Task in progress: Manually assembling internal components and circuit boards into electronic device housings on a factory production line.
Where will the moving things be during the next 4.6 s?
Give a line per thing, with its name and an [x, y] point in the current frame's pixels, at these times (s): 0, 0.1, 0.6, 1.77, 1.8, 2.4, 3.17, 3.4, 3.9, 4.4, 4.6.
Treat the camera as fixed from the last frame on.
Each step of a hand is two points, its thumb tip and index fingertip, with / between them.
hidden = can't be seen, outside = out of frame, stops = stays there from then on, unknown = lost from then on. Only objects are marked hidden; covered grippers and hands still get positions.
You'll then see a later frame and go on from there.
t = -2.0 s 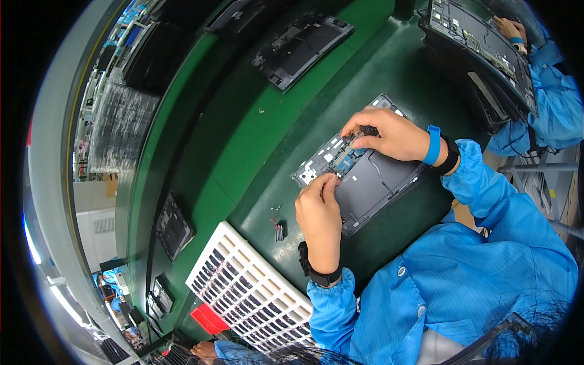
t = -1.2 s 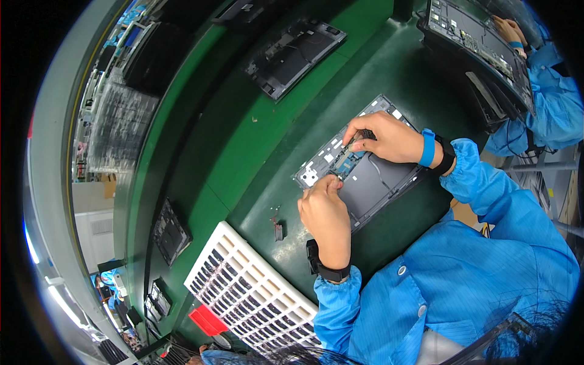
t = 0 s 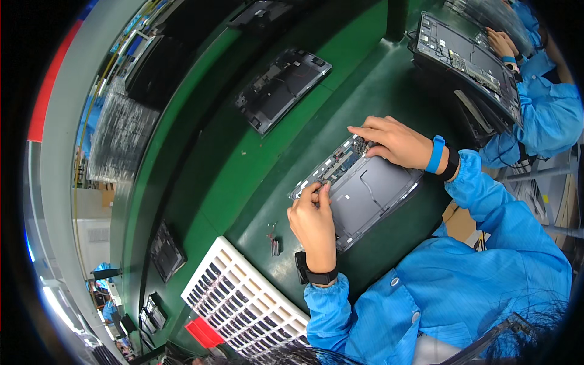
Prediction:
gray tablet housing: [363, 185] [363, 186] [362, 188] [356, 194] [355, 193] [359, 177] [362, 166] [365, 168] [370, 181] [368, 173] [368, 169]
narrow blue circuit board: [343, 162] [341, 164] [337, 169] [312, 156] [309, 154] [321, 127] [339, 117] [339, 113] [357, 145] [354, 116] [358, 128]
left hand: [326, 188]/[319, 188] [326, 189]/[317, 187] [328, 189]/[316, 183] [390, 186]/[353, 175] [392, 186]/[353, 176] [398, 187]/[368, 164] [398, 182]/[369, 156] [396, 180]/[369, 159] [396, 187]/[370, 163] [395, 190]/[372, 163] [397, 196]/[373, 167]
right hand: [370, 151]/[351, 130] [368, 152]/[350, 133] [363, 151]/[355, 143] [355, 161]/[351, 154] [356, 156]/[350, 151] [367, 152]/[362, 136] [383, 150]/[378, 121] [380, 151]/[370, 122] [382, 155]/[372, 130] [382, 156]/[371, 136] [389, 157]/[369, 131]

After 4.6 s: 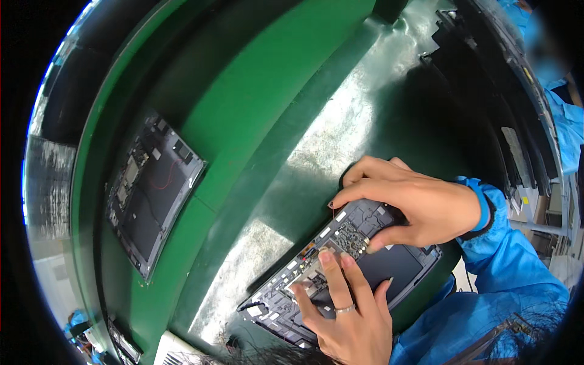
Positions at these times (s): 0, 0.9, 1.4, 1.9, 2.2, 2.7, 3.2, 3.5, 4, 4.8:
gray tablet housing: [342, 272] [348, 254] [340, 259] [334, 319] [319, 320] [188, 204] outside stops
gray tablet housing: [151, 193] [151, 193] [151, 193] [151, 193] [137, 205] [82, 250] outside [346, 305] [331, 319] [331, 319]
narrow blue circuit board: [330, 257] [337, 232] [325, 242] hidden hidden hidden hidden hidden hidden hidden
small black wired speaker: [234, 346] [234, 346] [234, 346] [234, 346] [234, 346] [234, 346] [228, 342] [225, 339] [220, 335] outside
left hand: [384, 285]/[348, 259] [393, 275]/[349, 242] [395, 279]/[344, 249] [170, 266]/[115, 258] [148, 251]/[120, 248] [104, 285]/[102, 278] outside [239, 329]/[215, 331] [212, 333]/[206, 326] outside
right hand: [375, 247]/[341, 207] [383, 226]/[370, 203] [376, 233]/[361, 206] [407, 292]/[386, 261] [380, 261]/[359, 237] [285, 147]/[245, 122] [283, 238]/[251, 222] [409, 247]/[384, 215] [368, 260]/[345, 208] outside/[290, 358]

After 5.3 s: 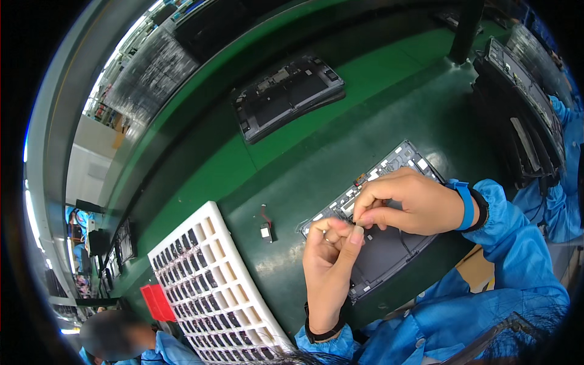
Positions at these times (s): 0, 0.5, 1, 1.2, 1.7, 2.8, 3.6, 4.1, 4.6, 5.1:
narrow blue circuit board: [365, 193] [365, 193] [365, 193] [365, 193] [365, 193] [380, 186] [385, 184] [385, 182] [393, 186] [395, 186]
small black wired speaker: [326, 259] [324, 261] [329, 260] [334, 259] [322, 254] [335, 245] [338, 237] hidden hidden hidden
left hand: [352, 230]/[349, 224] [333, 229]/[333, 227] [340, 228]/[339, 226] [349, 227]/[345, 223] [335, 225]/[335, 225] [346, 217]/[345, 215] [346, 213]/[346, 210] [353, 212]/[355, 207] [364, 216]/[364, 212] [370, 218]/[369, 214]
right hand: [366, 220]/[361, 217] [368, 220]/[359, 223] [376, 235]/[367, 224] [373, 230]/[371, 219] [393, 179]/[390, 156] [390, 179]/[380, 168] [396, 178]/[384, 166] [396, 173]/[384, 163] [401, 174]/[385, 165] [403, 175]/[387, 167]

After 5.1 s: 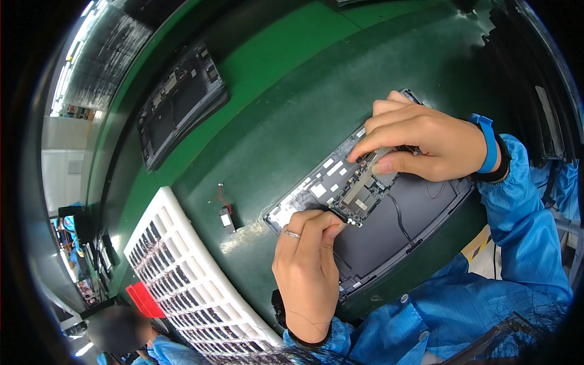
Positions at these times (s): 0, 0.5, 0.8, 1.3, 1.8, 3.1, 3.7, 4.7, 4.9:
narrow blue circuit board: [369, 187] [369, 186] [371, 186] [369, 187] [366, 183] [358, 174] [399, 156] [368, 152] [368, 149]
left hand: [334, 226]/[332, 222] [335, 227]/[333, 225] [331, 228]/[329, 227] [333, 226]/[332, 225] [335, 223]/[333, 220] [332, 210]/[329, 205] [366, 200]/[366, 178] [346, 188]/[325, 174] [343, 189]/[327, 168]
right hand: [380, 176]/[358, 161] [380, 175]/[359, 160] [380, 178]/[355, 160] [380, 178]/[358, 163] [377, 174]/[356, 160] [371, 165]/[357, 150] [409, 148]/[403, 85] [402, 137]/[382, 118] [405, 142]/[383, 114]

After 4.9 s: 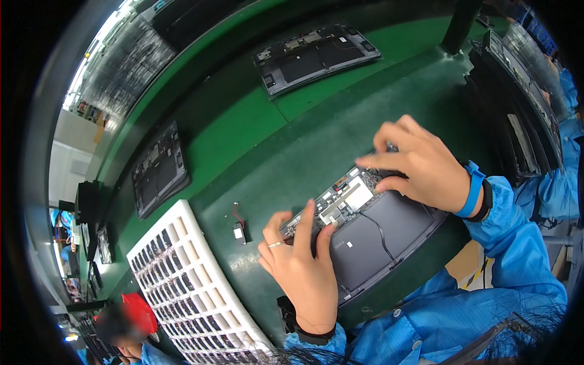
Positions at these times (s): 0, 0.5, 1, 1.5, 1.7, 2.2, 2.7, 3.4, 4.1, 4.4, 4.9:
gray tablet housing: [367, 226] [361, 219] [362, 206] [364, 198] [365, 201] [367, 231] [319, 147] [203, 103] stops
gray tablet housing: [315, 57] [315, 57] [315, 57] [315, 57] [315, 57] [280, 67] [291, 23] [371, 178] [350, 197] stops
narrow blue circuit board: [349, 198] [352, 194] [350, 172] [355, 171] [356, 177] [190, 87] stops
small black wired speaker: hidden hidden hidden hidden hidden hidden hidden hidden hidden [291, 273] [314, 281]
left hand: [326, 231]/[313, 213] [352, 235]/[342, 208] [349, 227]/[345, 203] [358, 232]/[351, 201] [349, 228]/[349, 197] [418, 269]/[415, 234] [345, 183]/[361, 145] [223, 207]/[201, 202] [228, 238]/[219, 227] [291, 239]/[291, 222] [318, 243]/[319, 232]
right hand: [387, 191]/[367, 165] [363, 186]/[352, 167] [398, 186]/[403, 173] [384, 181]/[375, 151] [379, 182]/[367, 141] [323, 67]/[355, 60] [343, 13]/[338, 15] [441, 171]/[436, 145] [406, 108]/[403, 93] [363, 207]/[356, 196] [365, 242]/[354, 229]

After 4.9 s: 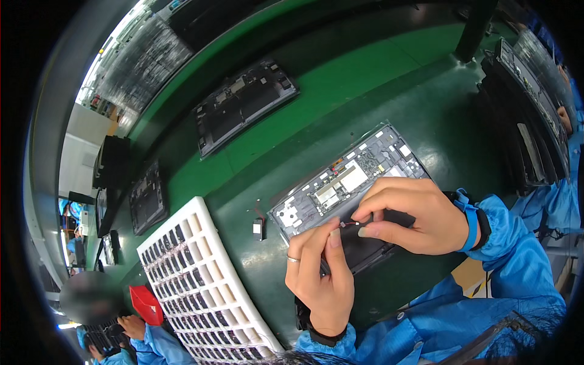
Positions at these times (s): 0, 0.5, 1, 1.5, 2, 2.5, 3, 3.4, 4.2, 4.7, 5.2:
narrow blue circuit board: [342, 184] [342, 184] [342, 184] [345, 183] [352, 183] [358, 179] [361, 172] [359, 174] [360, 171] stops
small black wired speaker: [324, 267] [347, 256] [301, 242] [292, 238] [304, 238] [313, 231] [320, 225] [320, 223] [321, 220] stops
left hand: [329, 232]/[330, 223] [373, 235]/[362, 218] [318, 211]/[320, 211] [304, 208]/[306, 205] [312, 208]/[310, 208] [320, 202]/[318, 201] [325, 198]/[322, 197] [324, 194]/[322, 194] [325, 192]/[323, 191] [328, 193]/[327, 190] [328, 191]/[327, 187]
right hand: [371, 230]/[361, 218] [383, 227]/[383, 223] [364, 151]/[368, 138] [358, 166]/[354, 155] [373, 172]/[365, 155] [377, 166]/[369, 149] [380, 160]/[371, 144] [379, 160]/[371, 145] [379, 155]/[370, 141] stops

